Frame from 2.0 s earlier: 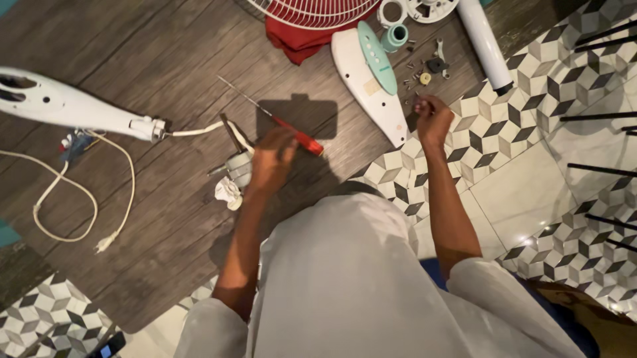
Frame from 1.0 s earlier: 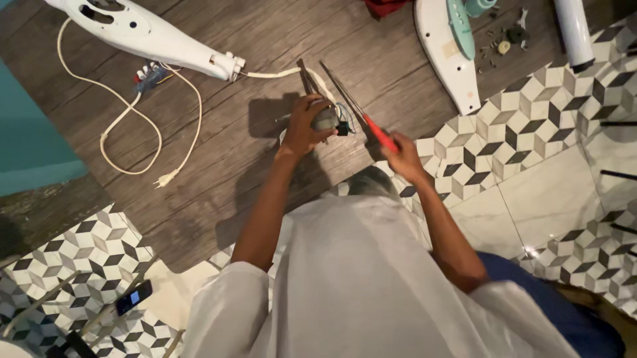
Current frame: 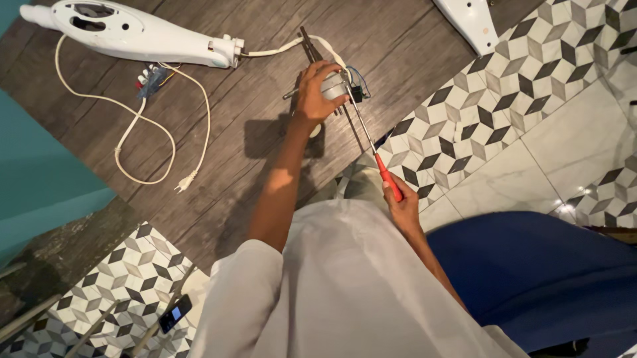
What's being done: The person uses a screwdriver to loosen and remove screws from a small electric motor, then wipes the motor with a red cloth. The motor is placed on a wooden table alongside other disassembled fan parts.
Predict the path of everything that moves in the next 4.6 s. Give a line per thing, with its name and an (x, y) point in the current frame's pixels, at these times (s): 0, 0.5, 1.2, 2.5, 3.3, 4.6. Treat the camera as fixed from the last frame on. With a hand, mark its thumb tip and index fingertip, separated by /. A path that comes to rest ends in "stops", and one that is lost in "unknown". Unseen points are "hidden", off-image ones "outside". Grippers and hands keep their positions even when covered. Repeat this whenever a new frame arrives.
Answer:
red-handled screwdriver: (378, 158) (373, 159) (376, 155) (371, 152) stops
small gray electric motor: (331, 87) (331, 85) (332, 80) (327, 79) (325, 73) (327, 79)
left hand: (345, 99)/(339, 69) (343, 97)/(337, 71) (344, 91)/(338, 64) (340, 96)/(330, 53) (335, 95)/(330, 53) (337, 95)/(333, 59)
right hand: (385, 183)/(386, 174) (378, 186)/(379, 175) (380, 183)/(386, 170) (377, 190)/(380, 196) (377, 185)/(376, 187) (384, 187)/(383, 193)

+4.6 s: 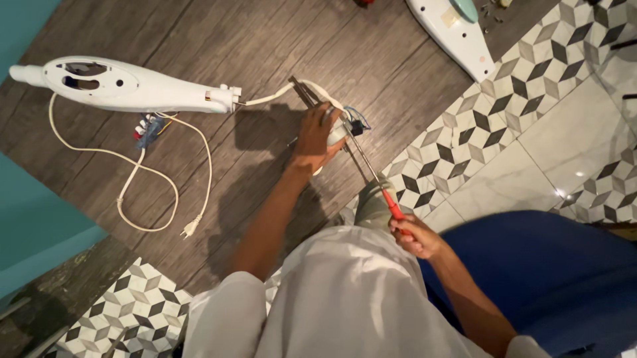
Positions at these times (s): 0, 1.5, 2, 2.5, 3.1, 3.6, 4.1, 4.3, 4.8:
red-handled screwdriver: (384, 193) (388, 184) (397, 174) (393, 180) (392, 175) (394, 175) (384, 183) (390, 180) (386, 176)
left hand: (344, 141)/(339, 111) (341, 136)/(330, 108) (340, 133)/(325, 107) (339, 134)/(333, 106) (338, 133)/(332, 105) (342, 132)/(331, 102) (340, 131)/(334, 104) stops
right hand: (395, 224)/(395, 230) (402, 219)/(415, 222) (416, 193)/(424, 191) (406, 209)/(420, 211) (402, 202)/(423, 203) (404, 200)/(425, 199) (390, 209)/(395, 207) (404, 208)/(401, 204) (392, 196)/(397, 199)

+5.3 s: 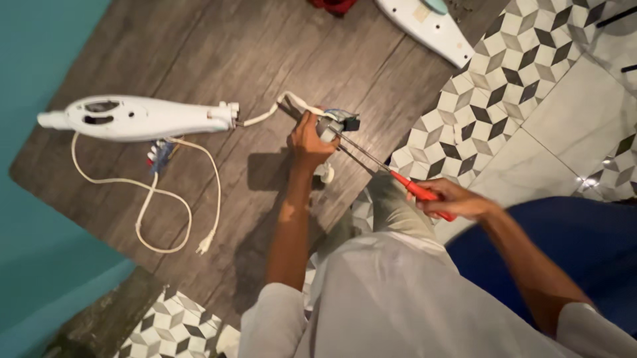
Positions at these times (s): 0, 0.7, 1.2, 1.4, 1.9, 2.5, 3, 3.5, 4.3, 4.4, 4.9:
red-handled screwdriver: (393, 174) (391, 172) (400, 163) (403, 160) (397, 163) (403, 161) (399, 176) (398, 171) (406, 164) stops
right hand: (419, 208)/(408, 202) (414, 203)/(399, 190) (421, 186)/(415, 167) (440, 175)/(414, 167) (418, 167)/(417, 194) (419, 166)/(431, 188) (423, 206)/(407, 202) (418, 203)/(414, 205) (427, 194)/(421, 186) (432, 196)/(415, 185) (424, 182)/(421, 175)

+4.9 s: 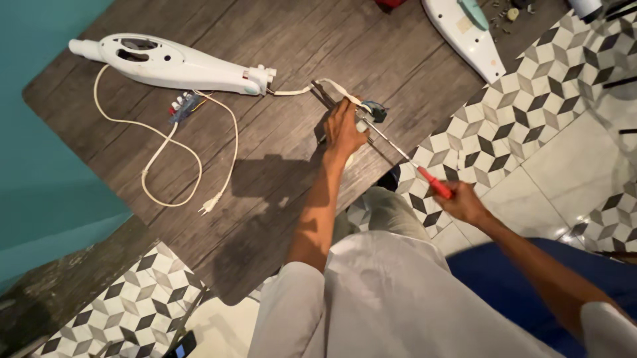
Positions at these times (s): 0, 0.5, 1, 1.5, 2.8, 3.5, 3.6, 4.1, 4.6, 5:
red-handled screwdriver: (421, 170) (420, 178) (420, 185) (416, 194) (412, 194) (414, 185) (414, 183) (438, 176) (452, 146) (476, 121)
left hand: (366, 126)/(359, 96) (369, 133)/(353, 101) (368, 136)/(355, 102) (369, 140)/(358, 104) (367, 139)/(356, 106) (367, 137)/(355, 106) (365, 136)/(353, 105) (359, 128)/(340, 102) (372, 112)/(344, 96) (370, 118)/(346, 108)
right hand: (434, 194)/(432, 187) (439, 211)/(423, 199) (434, 217)/(440, 222) (421, 225)/(422, 223) (428, 221)/(424, 225) (427, 209)/(435, 207) (431, 211)/(436, 209) (444, 206)/(451, 210) (447, 177)/(447, 182) (488, 154)/(487, 153)

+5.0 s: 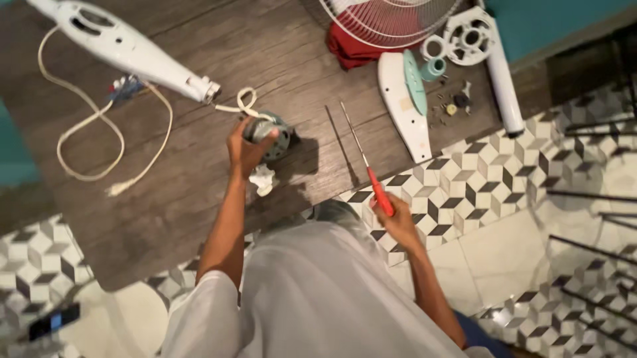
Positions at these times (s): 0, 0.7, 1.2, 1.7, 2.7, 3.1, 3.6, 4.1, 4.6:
red-handled screwdriver: (370, 171) (301, 111) (281, 94) (244, 86) (296, 203) (290, 213) (286, 211) (287, 211) (279, 209)
small gray electric motor: (269, 136) (278, 151) (258, 161) (249, 150) (261, 138) (261, 139) (263, 133) stops
left hand: (275, 133)/(259, 118) (272, 149)/(253, 135) (252, 162)/(224, 150) (259, 159)/(238, 137) (260, 157)/(254, 139) (233, 133)/(222, 112) (252, 153)/(244, 130) (253, 152)/(244, 128) (253, 147)/(244, 126)
right hand: (371, 204)/(372, 203) (307, 140)/(300, 133) (287, 123)/(286, 126) (253, 117)/(249, 114) (295, 234)/(301, 225) (288, 241)/(295, 233) (285, 239)/(293, 230) (286, 240)/(293, 228) (278, 240)/(285, 229)

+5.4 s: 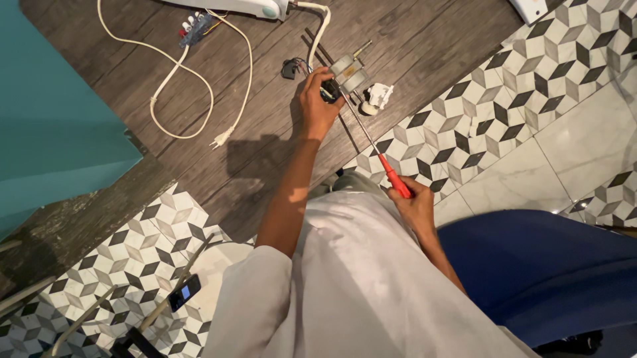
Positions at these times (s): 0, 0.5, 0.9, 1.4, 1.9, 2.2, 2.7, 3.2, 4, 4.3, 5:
left hand: (345, 97)/(331, 77) (346, 96)/(330, 78) (345, 97)/(331, 81) (347, 99)/(332, 82) (348, 98)/(332, 81) (349, 98)/(332, 80) (348, 103)/(341, 57) (347, 101)/(334, 64) (347, 103)/(324, 70) stops
right hand: (391, 191)/(393, 181) (390, 190)/(382, 184) (391, 192)/(382, 187) (392, 193)/(382, 187) (391, 192)/(380, 185) (389, 191)/(381, 184) (400, 189)/(386, 176) (385, 191)/(391, 199) (401, 196)/(393, 183) (395, 190)/(392, 186) (402, 178)/(391, 171)

